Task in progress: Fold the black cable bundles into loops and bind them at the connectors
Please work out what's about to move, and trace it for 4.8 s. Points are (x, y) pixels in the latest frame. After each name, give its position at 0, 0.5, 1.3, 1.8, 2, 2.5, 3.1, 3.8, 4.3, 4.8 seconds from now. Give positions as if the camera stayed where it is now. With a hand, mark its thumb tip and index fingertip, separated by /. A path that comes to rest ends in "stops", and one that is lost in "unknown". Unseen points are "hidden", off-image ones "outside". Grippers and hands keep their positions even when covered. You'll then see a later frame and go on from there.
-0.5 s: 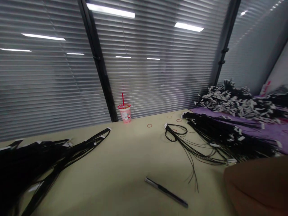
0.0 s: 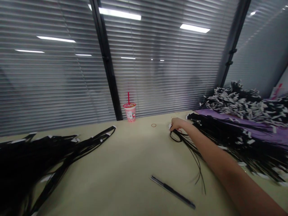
black cable bundle with white connectors: (182, 138) (173, 106) (142, 124) (144, 122) (142, 121) (140, 121) (133, 124) (135, 135) (137, 152) (139, 162)
slim black and metal hand tool: (173, 192) (173, 192) hidden hidden hidden hidden hidden (167, 163) (199, 145) (192, 141)
right hand: (167, 126)/(172, 126) (181, 84)/(182, 83) (133, 113)/(133, 109) (138, 106)/(139, 102) (137, 108)/(141, 105) (144, 102)/(145, 105) (170, 188)/(162, 182) (175, 164)/(171, 164) (190, 137)/(186, 139) (141, 157)/(141, 158)

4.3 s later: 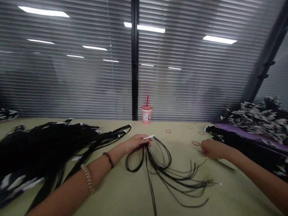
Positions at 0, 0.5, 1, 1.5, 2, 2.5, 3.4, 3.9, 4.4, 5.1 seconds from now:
black cable bundle with white connectors: (148, 155) (150, 165) (155, 170) (155, 169) (155, 170) (153, 163) (155, 165) (155, 161) (157, 162) (159, 162)
slim black and metal hand tool: (222, 163) (215, 156) stops
left hand: (149, 140)/(152, 141) (154, 145)/(157, 151) (158, 146)/(158, 153) (158, 146)/(160, 154) (158, 148)/(158, 154) (153, 141)/(157, 143) (153, 143)/(158, 145) (152, 140)/(155, 142) (153, 141)/(157, 143) (155, 141)/(158, 144)
right hand: (210, 152)/(206, 153) (156, 160)/(155, 161) (157, 155)/(159, 162) (157, 153)/(158, 158) (160, 161)/(157, 157) (162, 161)/(160, 153) (164, 154)/(163, 154) (162, 156)/(163, 155) (162, 154)/(159, 153) (162, 157)/(159, 156)

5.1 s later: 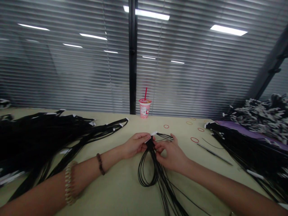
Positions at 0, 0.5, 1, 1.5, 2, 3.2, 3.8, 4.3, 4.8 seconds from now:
black cable bundle with white connectors: (154, 158) (153, 155) (155, 157) (155, 155) (151, 164) (153, 166) (149, 168) stops
left hand: (151, 136)/(154, 140) (150, 135)/(154, 129) (152, 137)/(156, 132) (152, 133)/(155, 132) (147, 140)/(150, 143) (147, 142)/(150, 146) (147, 145)/(151, 150) (148, 145)/(150, 150) (150, 147)/(152, 152)
right hand: (158, 154)/(155, 152) (161, 150)/(156, 148) (158, 148)/(154, 151) (160, 145)/(157, 147) (173, 143)/(168, 151) (167, 132)/(167, 135) (155, 152)/(157, 158) stops

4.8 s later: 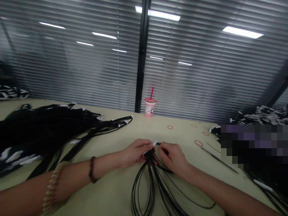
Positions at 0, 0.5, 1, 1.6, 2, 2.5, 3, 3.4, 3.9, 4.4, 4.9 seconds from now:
left hand: (154, 145)/(155, 151) (152, 143)/(155, 147) (150, 139)/(155, 143) (151, 139)/(156, 142) (152, 140)/(156, 144) (151, 138)/(154, 143) (152, 139)/(155, 147) (152, 140)/(154, 147) (151, 139)/(154, 145) (152, 140)/(154, 147) (155, 146)/(156, 154)
right hand: (160, 150)/(161, 156) (159, 148)/(160, 154) (177, 154)/(174, 155) (155, 159)/(154, 160) (167, 157)/(160, 155) (214, 101)/(208, 101) (161, 149)/(162, 154) (163, 149)/(164, 153) (163, 149)/(164, 154) (163, 149)/(163, 152) (161, 151)/(162, 156)

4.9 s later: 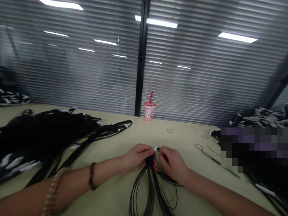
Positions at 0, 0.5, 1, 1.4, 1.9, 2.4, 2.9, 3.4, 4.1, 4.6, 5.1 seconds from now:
black cable bundle with white connectors: (151, 172) (152, 169) (151, 164) (152, 165) (153, 165) (154, 164) (154, 164) (154, 165) (154, 166) (151, 167) (151, 169)
left hand: (155, 150)/(156, 158) (153, 146)/(155, 153) (149, 140)/(153, 145) (149, 141)/(154, 147) (149, 142)/(154, 146) (150, 142)/(154, 146) (150, 142)/(154, 146) (151, 142)/(155, 147) (151, 142)/(155, 149) (152, 144)/(155, 152) (152, 145)/(155, 153)
right hand: (161, 155)/(162, 160) (166, 157)/(168, 157) (168, 147)/(172, 142) (158, 162)/(155, 161) (160, 161)/(159, 164) (157, 157)/(159, 167) (157, 160)/(156, 164) (162, 164)/(158, 159) (207, 107)/(199, 107) (172, 135)/(172, 139) (161, 154)/(162, 158)

